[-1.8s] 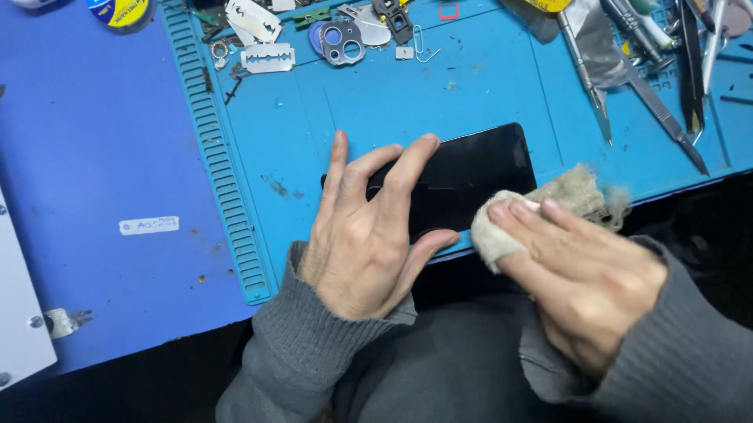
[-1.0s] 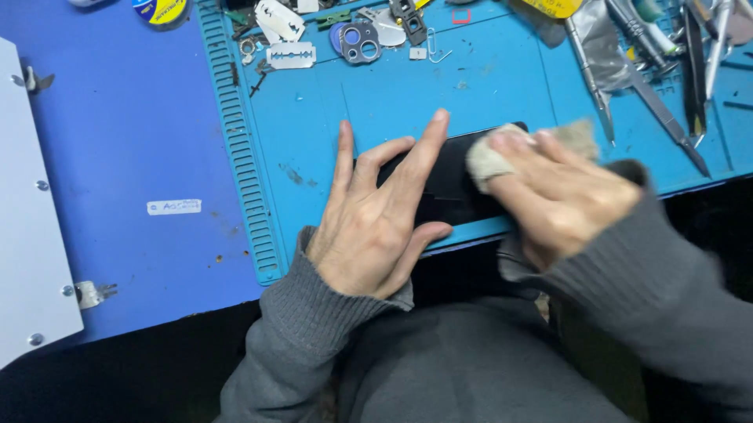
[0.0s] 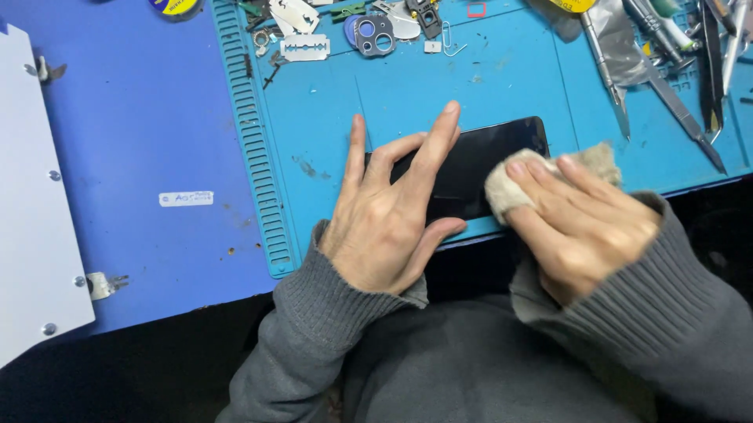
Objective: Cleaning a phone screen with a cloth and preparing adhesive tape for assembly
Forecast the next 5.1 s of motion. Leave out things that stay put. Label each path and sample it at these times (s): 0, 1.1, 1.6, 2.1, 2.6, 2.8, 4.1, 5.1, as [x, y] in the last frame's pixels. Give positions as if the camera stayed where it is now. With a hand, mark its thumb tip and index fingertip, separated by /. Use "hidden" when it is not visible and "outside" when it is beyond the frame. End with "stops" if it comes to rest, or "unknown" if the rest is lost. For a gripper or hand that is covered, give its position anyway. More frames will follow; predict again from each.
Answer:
black smartphone: [459, 176] [457, 175] [456, 175] [452, 174] [440, 176] [457, 183] [446, 171] [450, 160]
beige cleaning cloth: [524, 180] [565, 189] [509, 173] [495, 169] [488, 178] [508, 178] [468, 196] [481, 196]
left hand: [469, 223]/[443, 120] [468, 224]/[442, 128] [457, 218]/[415, 133] [460, 226]/[410, 130] [450, 230]/[402, 131] [459, 234]/[418, 136] [444, 208]/[404, 129] [439, 198]/[406, 122]
right hand: [528, 213]/[501, 188] [592, 233]/[574, 185] [511, 186]/[510, 182] [507, 201]/[506, 183] [507, 216]/[504, 188] [526, 218]/[520, 193] [467, 213]/[464, 205] [482, 222]/[483, 211]

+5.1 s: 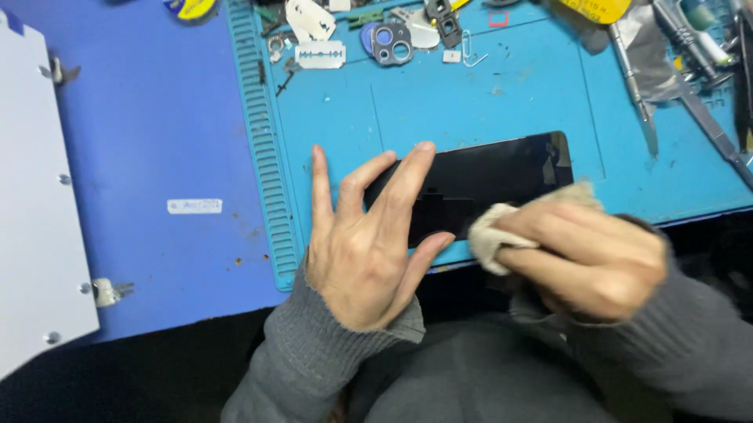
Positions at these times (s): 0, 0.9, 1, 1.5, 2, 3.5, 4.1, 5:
black smartphone: [468, 193] [514, 183] [502, 181] [521, 192] [511, 190] [491, 204] [474, 203] [481, 219]
beige cleaning cloth: [500, 233] [507, 204] [577, 130] [468, 213] [584, 168] [529, 208] [493, 228] [489, 191]
left hand: [452, 231]/[426, 152] [428, 204]/[449, 126] [418, 200]/[446, 125] [427, 202]/[461, 123] [399, 207]/[457, 115] [377, 229]/[422, 137] [370, 232]/[409, 153] [390, 243]/[425, 172]
right hand: [502, 261]/[501, 249] [504, 232]/[492, 209] [619, 128]/[579, 131] [473, 236]/[458, 215] [617, 191]/[581, 174] [550, 230]/[520, 215] [502, 256]/[495, 234] [502, 185]/[490, 192]

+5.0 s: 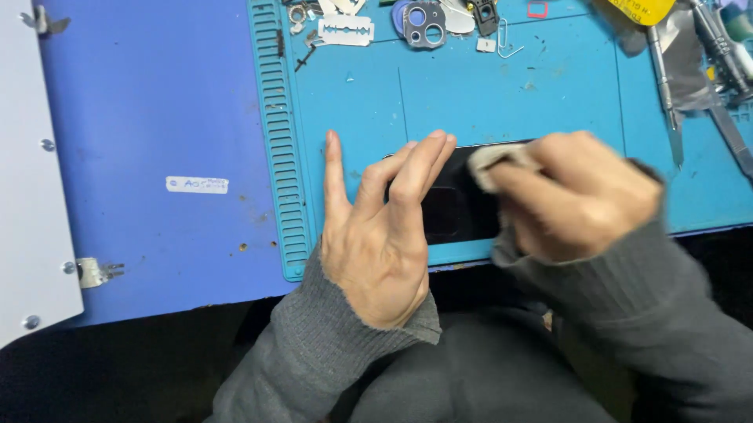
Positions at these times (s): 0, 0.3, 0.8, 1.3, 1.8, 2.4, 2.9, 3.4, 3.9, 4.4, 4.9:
black smartphone: [489, 192] [496, 191] [490, 187] [480, 177] [479, 186] [468, 174] [451, 173] [448, 165] [448, 178] [468, 182] [459, 179]
beige cleaning cloth: [497, 165] [519, 155] [500, 155] [551, 143] [492, 149] [466, 144] [406, 152] [412, 139] [570, 160] [619, 167] [583, 161]
left hand: [396, 210]/[437, 140] [408, 204]/[442, 148] [432, 186]/[448, 137] [430, 176]/[430, 125] [435, 174]/[432, 126] [433, 237]/[345, 128] [442, 246]/[332, 124] [450, 242]/[317, 112] [444, 236]/[343, 118] [430, 240]/[352, 128] [424, 229]/[327, 125]
right hand: [511, 159]/[498, 165] [534, 154]/[519, 149] [512, 160]/[496, 152] [571, 178]/[552, 156] [502, 160]/[487, 156] [464, 159]/[467, 159] [413, 173]/[411, 166] [419, 167]/[421, 156] [571, 184]/[568, 170] [602, 171]/[600, 142] [599, 171]/[591, 163]

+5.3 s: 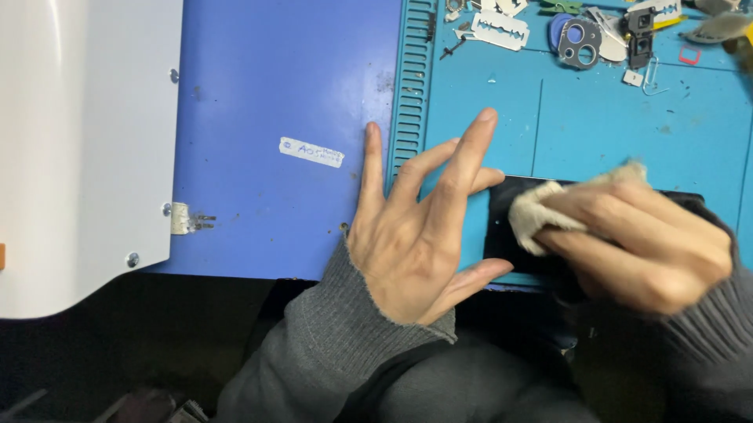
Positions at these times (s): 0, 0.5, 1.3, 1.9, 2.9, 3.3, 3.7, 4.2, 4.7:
black smartphone: [594, 234] [577, 225] [588, 232] [600, 241] [601, 246] [597, 241] [602, 240] [609, 245] [599, 245]
beige cleaning cloth: [544, 211] [521, 219] [518, 204] [533, 208] [553, 191] [520, 224] [546, 180] [530, 196] [541, 241]
left hand: [522, 278]/[477, 132] [493, 268]/[483, 127] [500, 270]/[493, 121] [500, 283]/[476, 126] [516, 283]/[480, 135] [486, 292]/[481, 137] [496, 278]/[492, 140] [499, 282]/[495, 137] [479, 180]/[524, 152]
right hand: [558, 244]/[538, 231] [526, 262]/[525, 251] [511, 243]/[503, 219] [523, 249]/[511, 223] [577, 209]/[550, 202] [506, 260]/[497, 251] [561, 199]/[549, 198] [542, 205]/[526, 205] [550, 278]/[532, 252]

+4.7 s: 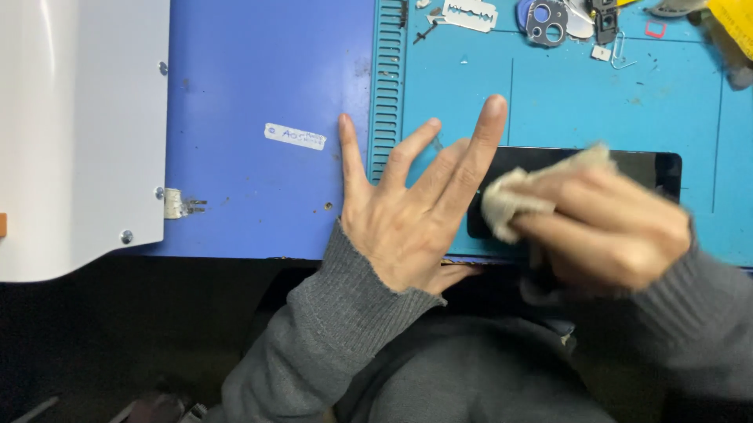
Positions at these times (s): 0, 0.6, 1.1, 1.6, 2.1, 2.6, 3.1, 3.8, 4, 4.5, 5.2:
black smartphone: [575, 196] [575, 194] [570, 186] [560, 182] [565, 182] [564, 185] [573, 187] [575, 185] [578, 185] [580, 188] [593, 194]
beige cleaning cloth: [520, 199] [515, 144] [524, 220] [524, 219] [500, 200] [555, 216] [515, 226] [518, 165] [523, 154] [526, 276] [578, 355]
left hand: [457, 145]/[494, 108] [465, 144]/[493, 106] [449, 135]/[488, 100] [449, 149]/[480, 126] [468, 174]/[484, 128] [457, 152]/[484, 132] [483, 224]/[489, 131] [459, 136]/[495, 108] [474, 139]/[499, 111] [462, 134]/[493, 108] [512, 244]/[536, 119]
right hand: [529, 233]/[514, 212] [509, 145]/[519, 159] [540, 254]/[517, 244] [533, 261]/[524, 247] [501, 230]/[495, 225] [574, 255]/[566, 246] [519, 264]/[508, 251] [519, 187]/[508, 185] [540, 147]/[518, 159] [556, 316]/[523, 299] [599, 361]/[568, 365]

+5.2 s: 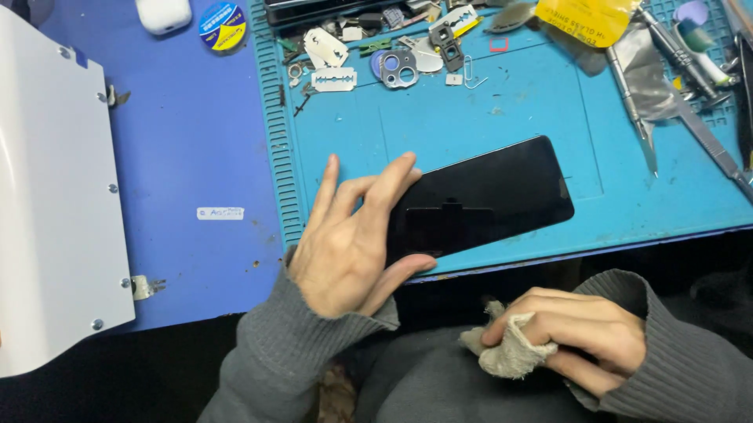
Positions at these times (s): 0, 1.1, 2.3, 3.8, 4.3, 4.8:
black smartphone: [474, 203] [469, 197] [441, 205] [449, 209] [459, 203] [459, 207]
beige cleaning cloth: [512, 348] [513, 325] [570, 230] [551, 235] [531, 230] [540, 231]
left hand: [438, 258]/[401, 159] [484, 330]/[483, 347] [429, 241]/[390, 175] [430, 242]/[392, 180] stops
right hand: [526, 349]/[508, 360] [520, 341]/[508, 335] [622, 251]/[571, 227] [583, 250]/[545, 210] [569, 253]/[529, 223] [565, 248]/[530, 213]

